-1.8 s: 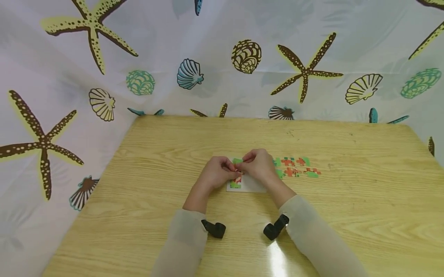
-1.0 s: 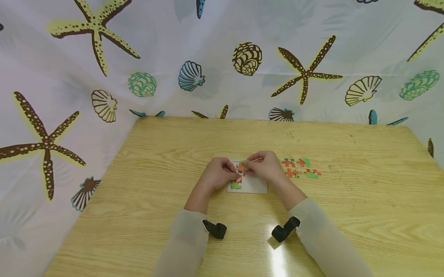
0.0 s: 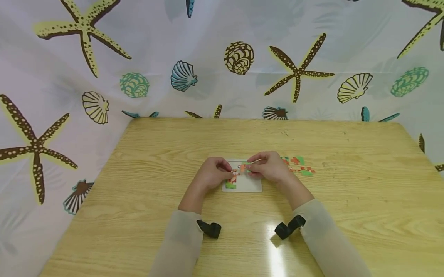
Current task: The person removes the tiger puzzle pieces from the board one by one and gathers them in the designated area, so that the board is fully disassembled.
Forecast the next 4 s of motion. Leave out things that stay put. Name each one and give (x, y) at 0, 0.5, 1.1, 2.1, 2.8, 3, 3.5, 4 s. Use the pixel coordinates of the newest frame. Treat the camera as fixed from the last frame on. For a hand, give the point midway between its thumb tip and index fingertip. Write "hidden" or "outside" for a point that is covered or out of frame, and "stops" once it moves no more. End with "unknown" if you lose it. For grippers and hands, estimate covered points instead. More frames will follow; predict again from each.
orange and green puzzle piece: (244, 168) (249, 168) (258, 170) (269, 179) (273, 185) stops
right hand: (233, 162) (238, 164) (247, 165) (256, 172) (259, 177) (259, 177) (259, 179) (256, 174)

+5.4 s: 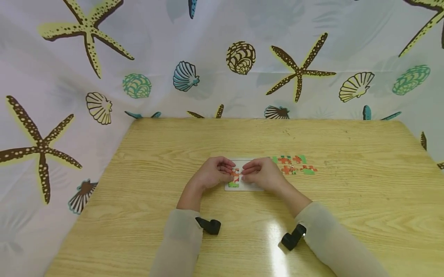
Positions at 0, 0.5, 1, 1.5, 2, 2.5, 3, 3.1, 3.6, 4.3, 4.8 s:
orange and white puzzle piece: (236, 172) (236, 172) (235, 173) (235, 173) (237, 172) (240, 172) (244, 174) (245, 174) (253, 177) (262, 178) (272, 176)
right hand: (229, 169) (227, 169) (225, 167) (224, 167) (227, 167) (230, 167) (232, 168) (233, 169) (241, 172) (249, 172) (258, 170)

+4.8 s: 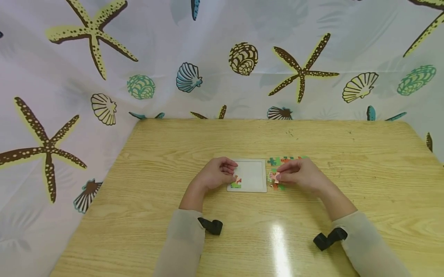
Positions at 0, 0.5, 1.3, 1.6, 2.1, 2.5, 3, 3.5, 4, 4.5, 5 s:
orange and white puzzle piece: (275, 177) (283, 178) (292, 181) (294, 182) (295, 184) stops
right hand: (260, 171) (268, 172) (275, 175) (276, 175) (276, 178) (277, 177) (272, 174) (261, 169) (244, 168) (235, 169) (231, 171)

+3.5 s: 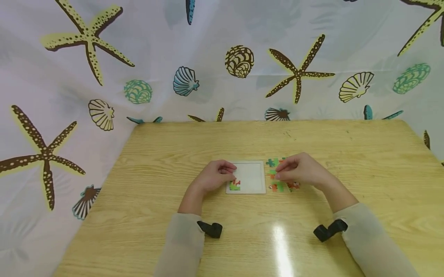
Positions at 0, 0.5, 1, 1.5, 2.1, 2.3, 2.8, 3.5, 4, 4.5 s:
green corner puzzle piece with orange and white: (235, 185) (235, 185) (235, 185) (235, 185) (234, 185) (234, 185) (236, 184) (243, 180) (249, 179) (255, 180)
right hand: (259, 171) (243, 170) (234, 171) (229, 173) (226, 176) (225, 176) (226, 175) (233, 174) (238, 173) (243, 173)

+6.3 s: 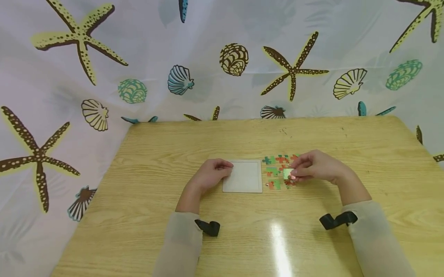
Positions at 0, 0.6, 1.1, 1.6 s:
green corner puzzle piece with orange and white: (289, 174) (302, 179) (306, 180) (308, 181)
right hand: (274, 168) (284, 172) (287, 174) (290, 174)

